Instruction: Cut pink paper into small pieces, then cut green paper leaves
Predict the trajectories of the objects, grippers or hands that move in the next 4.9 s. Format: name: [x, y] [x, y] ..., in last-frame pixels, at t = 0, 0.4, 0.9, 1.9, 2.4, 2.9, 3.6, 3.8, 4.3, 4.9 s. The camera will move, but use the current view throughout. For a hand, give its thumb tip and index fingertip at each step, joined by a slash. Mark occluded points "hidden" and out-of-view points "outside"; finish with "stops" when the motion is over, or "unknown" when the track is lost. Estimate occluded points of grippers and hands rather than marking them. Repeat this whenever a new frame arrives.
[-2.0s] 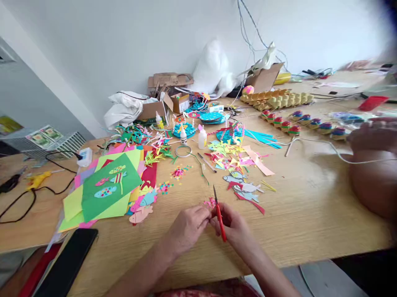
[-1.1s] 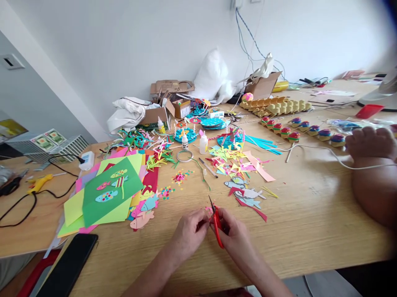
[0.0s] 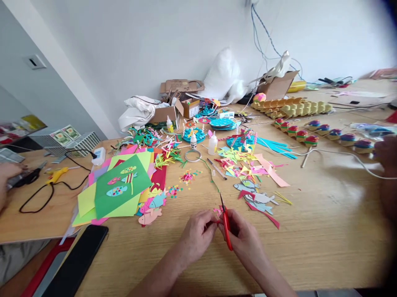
red-handled scissors: [226, 224] [229, 225] [231, 225] [229, 237] [231, 238] [231, 239] stops
tiny dark pink paper piece: [218, 220] [220, 221] [220, 218] [216, 211] stops
left hand: [216, 223]/[221, 229] [218, 223]/[222, 229] [219, 221]/[222, 229] [216, 212]/[217, 217] [214, 210]/[215, 215] [214, 210]/[213, 214] [217, 215]/[216, 221] stops
right hand: [222, 226]/[221, 223] [222, 225]/[222, 223] [221, 223]/[224, 224] [224, 230]/[229, 241] [225, 231]/[230, 242] [225, 234]/[232, 246] [224, 233]/[231, 247] [225, 234]/[230, 247] stops

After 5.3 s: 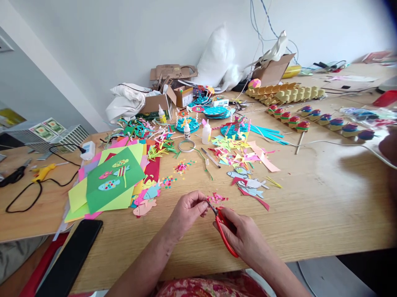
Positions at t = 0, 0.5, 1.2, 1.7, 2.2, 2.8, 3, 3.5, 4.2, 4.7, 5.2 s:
red-handled scissors: [223, 225] [223, 227] [223, 226] [229, 218] [225, 206] [226, 229] [225, 230] [224, 229] [225, 231] [222, 226] [216, 230]
tiny dark pink paper piece: [208, 201] [207, 201] [205, 200] [208, 205] [213, 207] [206, 198] [207, 198] [208, 200] [205, 201] [185, 190] hidden
left hand: [210, 203]/[210, 208] [209, 202]/[208, 206] [206, 201]/[204, 205] [209, 208]/[210, 211] [212, 210]/[217, 212] [208, 200]/[208, 205] [209, 201]/[209, 205] [210, 202]/[210, 207] [205, 202]/[205, 207] [186, 191]/[185, 196] [164, 180]/[165, 184]
right hand: [217, 221]/[223, 231] [218, 221]/[222, 232] [217, 222]/[225, 234] [216, 217]/[220, 216] [215, 207]/[218, 207] [217, 218]/[225, 230] [215, 219]/[224, 231] [215, 218]/[226, 232] [216, 223]/[226, 236] [219, 221]/[224, 230] [216, 226]/[222, 232]

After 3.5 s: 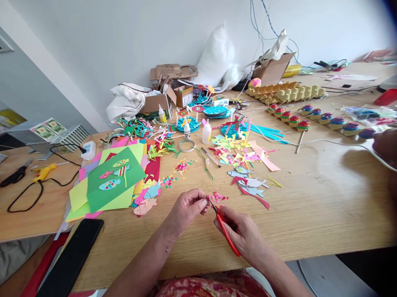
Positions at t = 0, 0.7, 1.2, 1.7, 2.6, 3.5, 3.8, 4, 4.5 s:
red-handled scissors: [224, 228] [225, 229] [222, 225] [216, 229] [215, 235] [212, 232] stops
tiny dark pink paper piece: [208, 199] [205, 200] [185, 189] hidden hidden hidden hidden hidden hidden
left hand: [210, 201]/[210, 207] [205, 201]/[205, 206] [186, 190]/[185, 195] [164, 179]/[165, 184] [181, 198]/[188, 200] [206, 205]/[214, 209] [205, 205]/[214, 209] [204, 204]/[212, 209] [202, 203]/[211, 207]
right hand: [215, 217]/[226, 230] [216, 222]/[226, 234] [219, 220]/[224, 229] [216, 225]/[222, 231] [220, 235]/[221, 234] [246, 180]/[245, 180] stops

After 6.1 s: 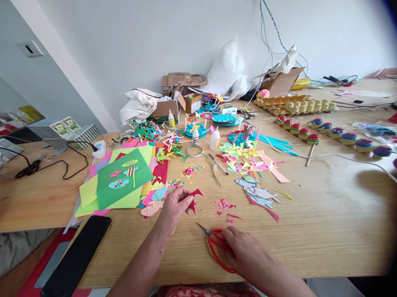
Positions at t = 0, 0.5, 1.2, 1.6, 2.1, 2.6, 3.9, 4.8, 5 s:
red-handled scissors: [216, 244] [225, 248] [219, 246] [217, 245] [217, 246] [217, 246] [216, 217] [219, 246] [214, 247]
angular dark pink paper scrap: [194, 199] [197, 207] [201, 216] [200, 215] [196, 215] [198, 216] [198, 216] [203, 211] [200, 213]
left hand: [195, 196]/[194, 198] [198, 206]/[195, 208] [201, 215]/[200, 218] [200, 214]/[200, 217] [195, 213]/[195, 212] [199, 214]/[196, 215] [200, 219]/[197, 218] [202, 212]/[201, 216] [200, 215]/[199, 218]
right hand: [228, 247]/[223, 247] [215, 242]/[225, 253] [209, 233]/[216, 247] [208, 232]/[217, 249] [207, 233]/[214, 246] [207, 233]/[213, 247] [202, 220]/[208, 218] [210, 233]/[219, 248] [206, 234]/[215, 248]

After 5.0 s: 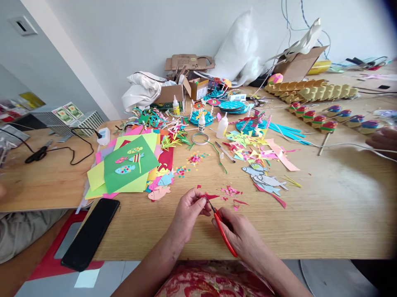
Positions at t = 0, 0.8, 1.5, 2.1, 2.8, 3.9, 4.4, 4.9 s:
red-handled scissors: [222, 229] [210, 232] [227, 196] [252, 208] [243, 212] [247, 217] [248, 217] [250, 220]
angular dark pink paper scrap: [208, 197] [192, 207] [215, 197] [229, 180] [233, 183] [234, 185] [235, 185] [237, 188]
left hand: [208, 199]/[207, 202] [194, 208]/[193, 213] [217, 197]/[215, 202] [234, 182]/[230, 186] [237, 185]/[234, 189] [237, 185]/[233, 188] [238, 185]/[236, 190] [243, 189]/[239, 195]
right hand: [214, 217]/[222, 230] [203, 225]/[209, 238] [216, 198]/[221, 197] [240, 202]/[248, 209] [237, 205]/[239, 210] [241, 208]/[247, 221] [242, 208]/[244, 220] [242, 209]/[249, 222]

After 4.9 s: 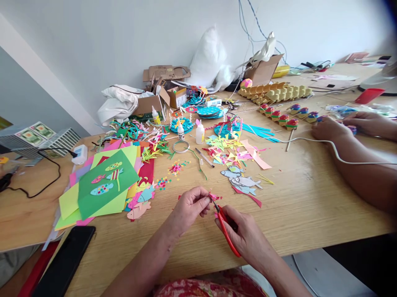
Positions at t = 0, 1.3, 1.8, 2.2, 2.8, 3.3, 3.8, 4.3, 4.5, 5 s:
red-handled scissors: [225, 227] [225, 226] [220, 202] [219, 200] [223, 215] [220, 226] [221, 226] [223, 228] stops
left hand: [214, 198]/[213, 203] [207, 194]/[205, 198] [210, 204]/[211, 205] [208, 201]/[210, 204] [206, 197]/[205, 204] [205, 196]/[205, 201] [208, 198]/[207, 204] [207, 199]/[206, 204] [206, 198]/[205, 202] [204, 196]/[203, 201]
right hand: [218, 217]/[225, 229] [219, 218]/[225, 230] [215, 203]/[215, 201] [212, 203]/[213, 202] [210, 209]/[215, 213] [211, 217]/[216, 226] [211, 215]/[219, 228] [212, 217]/[222, 231] [214, 218]/[223, 232] [215, 219]/[226, 234]

